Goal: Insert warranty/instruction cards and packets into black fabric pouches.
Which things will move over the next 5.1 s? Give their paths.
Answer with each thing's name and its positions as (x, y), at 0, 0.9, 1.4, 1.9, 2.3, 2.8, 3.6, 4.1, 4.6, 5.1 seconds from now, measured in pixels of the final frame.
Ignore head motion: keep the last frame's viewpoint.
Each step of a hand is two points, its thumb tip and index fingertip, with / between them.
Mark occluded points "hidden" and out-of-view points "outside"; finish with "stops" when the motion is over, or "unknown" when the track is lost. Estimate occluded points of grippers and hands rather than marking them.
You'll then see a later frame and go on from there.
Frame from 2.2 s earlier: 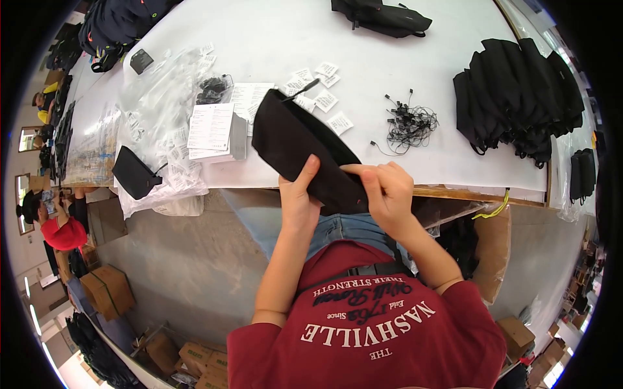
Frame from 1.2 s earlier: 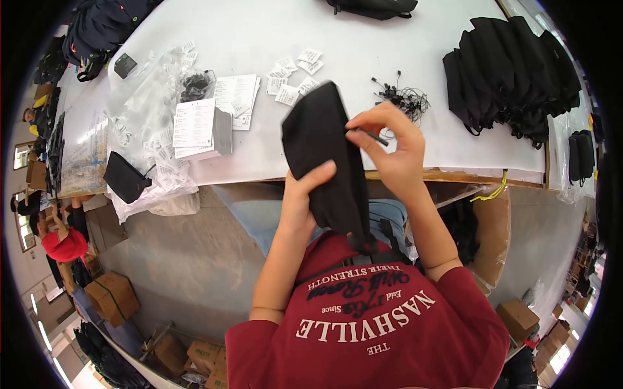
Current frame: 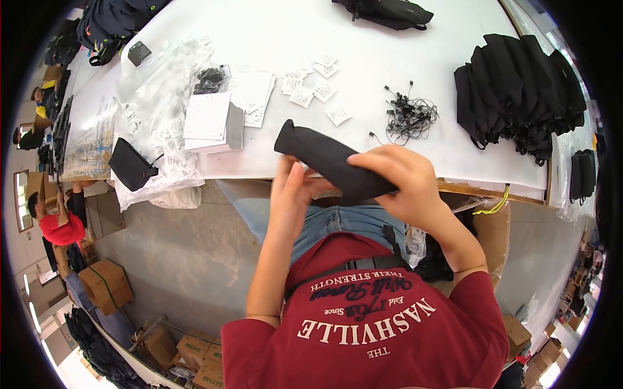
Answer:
black zippered pouch: (336, 163) (492, 77) (546, 80) hidden hidden hidden hidden hidden hidden hidden
folded instruction card tag: (207, 117) (207, 117) (207, 117) (207, 117) (205, 114) (209, 115) (330, 157) (335, 173) (355, 182) (394, 156)
black tag string: hidden hidden hidden hidden hidden (439, 74) (359, 145) (358, 152) (348, 162) (379, 140)
left hand: (302, 165)/(303, 145) (277, 166)/(287, 151) (220, 149)/(230, 142) (200, 128)/(178, 124) (205, 124)/(178, 117) (199, 122)/(186, 119) (338, 158)/(327, 148) (330, 168)/(333, 160) (338, 161)/(340, 159) (368, 62)/(356, 57)
right hand: (375, 182)/(354, 160) (521, 107)/(528, 98) (550, 91)/(556, 82) (399, 114)/(403, 110) (398, 99)/(401, 102) (448, 61)/(450, 63) (357, 149)/(362, 145) (357, 157)/(361, 150) (352, 169)/(352, 164) (390, 141)/(385, 147)

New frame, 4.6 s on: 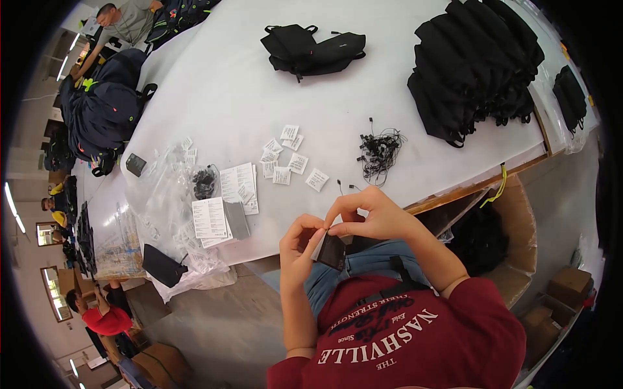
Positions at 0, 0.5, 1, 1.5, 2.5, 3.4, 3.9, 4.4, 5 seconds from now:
black zippered pouch: hidden hidden hidden hidden (305, 212) (316, 235) (303, 241) stops
bunch of black pouches: (311, 52) (311, 52) (305, 54) (295, 128) (291, 155) stops
folded instruction card tag: (331, 251) (369, 206) (371, 213) (374, 218) (387, 227) (362, 233) (344, 237) hidden hidden
black tag string: (328, 229) (359, 189) (350, 190) (356, 188) (377, 210) (336, 241) stops
left hand: (322, 228)/(323, 226) (322, 121)/(312, 119) (296, 57)/(278, 58) (266, 145)/(268, 132) (351, 221)/(353, 211) (332, 252)/(327, 246) (322, 255)/(321, 251) (338, 248)/(335, 250) (343, 248)/(342, 247)
right hand: (333, 233)/(333, 228) (369, 185)/(366, 193) (353, 192)/(359, 195) (364, 196)/(366, 199) (375, 216)/(379, 216) (342, 249)/(342, 245) (359, 227)/(363, 216) (346, 231)/(347, 237) (345, 237)/(347, 245)

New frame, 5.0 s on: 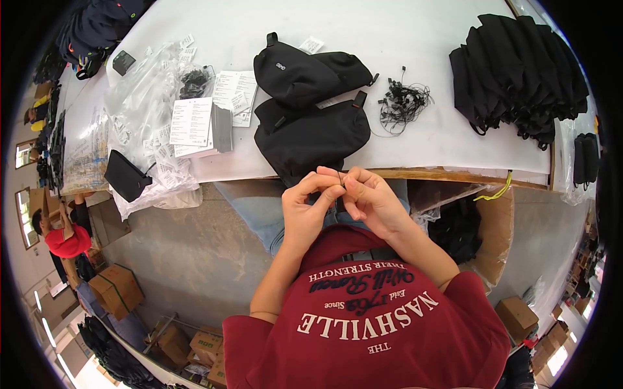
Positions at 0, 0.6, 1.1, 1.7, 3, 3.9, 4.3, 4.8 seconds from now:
black zippered pouch: (298, 170) (308, 185) (308, 148) (311, 131) (327, 190) (328, 196) (311, 210) (312, 197)
black zippered pouch: (313, 134) (316, 141) (402, 87) stops
folded instruction card tag: hidden hidden (340, 195) (340, 195) hidden hidden hidden (358, 186)
left hand: (342, 189)/(340, 188) (354, 224)/(349, 216) (306, 188)/(301, 179) (312, 189)/(317, 161) (314, 210)/(323, 198) (311, 218)/(319, 210) (316, 233)/(340, 214) (303, 208)/(309, 191)
right hand: (349, 176)/(348, 187) (352, 159)/(341, 143) (342, 161)/(344, 148) (338, 159)/(339, 149) (364, 190)/(357, 181) (360, 186)/(356, 179) (343, 198)/(338, 193) (350, 203)/(349, 183)

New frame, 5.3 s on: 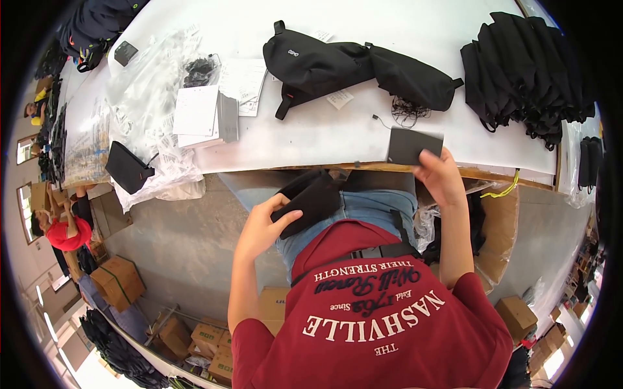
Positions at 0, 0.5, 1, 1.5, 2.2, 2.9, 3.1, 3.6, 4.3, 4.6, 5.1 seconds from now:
black zippered pouch: (308, 199) (333, 209) (332, 174) (352, 192) (356, 157) (313, 142) (301, 139) (330, 157) (311, 134) (301, 129) (302, 125)
folded instruction card tag: (415, 147) (406, 129) (338, 175) hidden hidden hidden hidden hidden hidden hidden hidden
left hand: (299, 211)/(291, 209) (331, 238)/(321, 230) (341, 211)/(337, 197) (347, 122)/(338, 112) (347, 154)/(343, 143) (309, 156)/(320, 143) (295, 150)/(309, 139) (330, 173)/(327, 150) (296, 134)/(314, 126) (285, 124)/(304, 119) (281, 118)/(299, 116)
right hand: (421, 146)/(415, 137) (402, 127)/(393, 138) (354, 183)/(368, 180) (372, 211)/(382, 198) (382, 185)/(387, 175) (340, 181)/(359, 180) (363, 154)/(360, 171) (354, 126)/(352, 112) (345, 191)/(353, 185) (344, 207)/(350, 198) (347, 200)/(345, 188)

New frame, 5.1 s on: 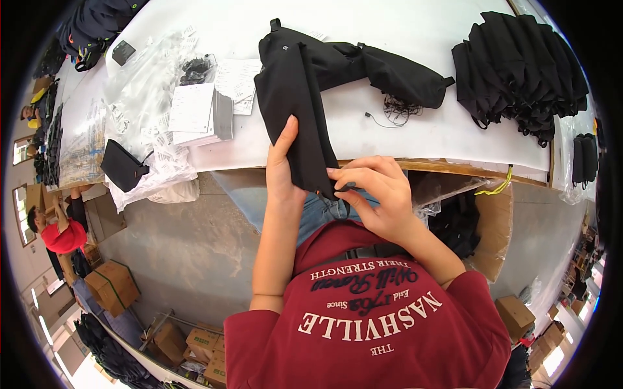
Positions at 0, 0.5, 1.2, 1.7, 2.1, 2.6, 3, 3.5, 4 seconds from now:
black zippered pouch: (297, 122) (300, 124) (297, 121) (327, 130) (309, 122) (300, 121) (348, 133) (337, 156) (361, 155)
left hand: (277, 115)/(295, 113) (309, 152)/(314, 137) (300, 145)/(313, 139) (334, 173)/(337, 143) (305, 154)/(320, 140) (303, 141)/(307, 128) (310, 157)/(272, 122) (284, 151)/(275, 137) (285, 139)/(291, 126)
right hand: (342, 194)/(340, 182) (353, 182)/(348, 176) (342, 190)/(341, 182) (360, 156)/(364, 149) (339, 192)/(341, 184) (347, 177)/(349, 150) (378, 167)/(383, 119) (393, 151)/(388, 129) (418, 156)/(398, 130)

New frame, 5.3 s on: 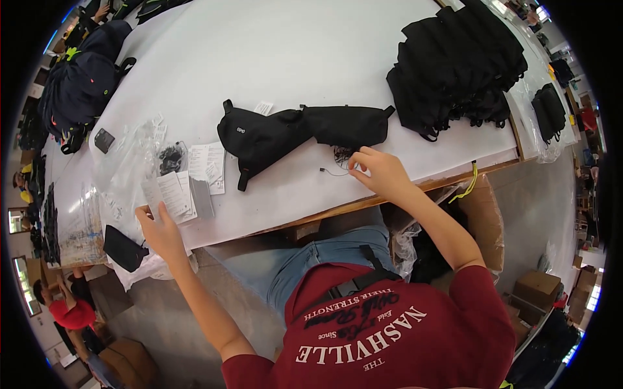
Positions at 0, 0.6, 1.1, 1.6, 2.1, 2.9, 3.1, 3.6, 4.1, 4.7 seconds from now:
folded instruction card tag: (172, 194) (221, 216) (247, 221) (264, 227) (285, 229) (304, 225) (308, 229) (306, 231) (315, 251) (309, 229)
black tag string: (349, 163) (364, 141) (391, 156) (395, 167) (389, 164) (368, 181) (331, 212) (319, 214) (323, 232) (312, 232)
left hand: (160, 204)/(151, 213) (211, 224)/(203, 223) (271, 226)/(234, 208) (275, 225)/(261, 219) (298, 226)/(286, 223) (318, 226)/(308, 218) (318, 226)/(311, 220) (315, 226)/(307, 220) (309, 239)/(314, 235) (247, 190)/(236, 188)
right hand: (354, 174)/(357, 169) (368, 134)/(373, 130) (401, 140)/(403, 140) (401, 165)/(403, 159) (397, 166)/(402, 162) (367, 183)/(371, 184) (332, 220)/(335, 216) (324, 220)/(326, 213) (329, 233)/(328, 225) (315, 234)/(320, 236)

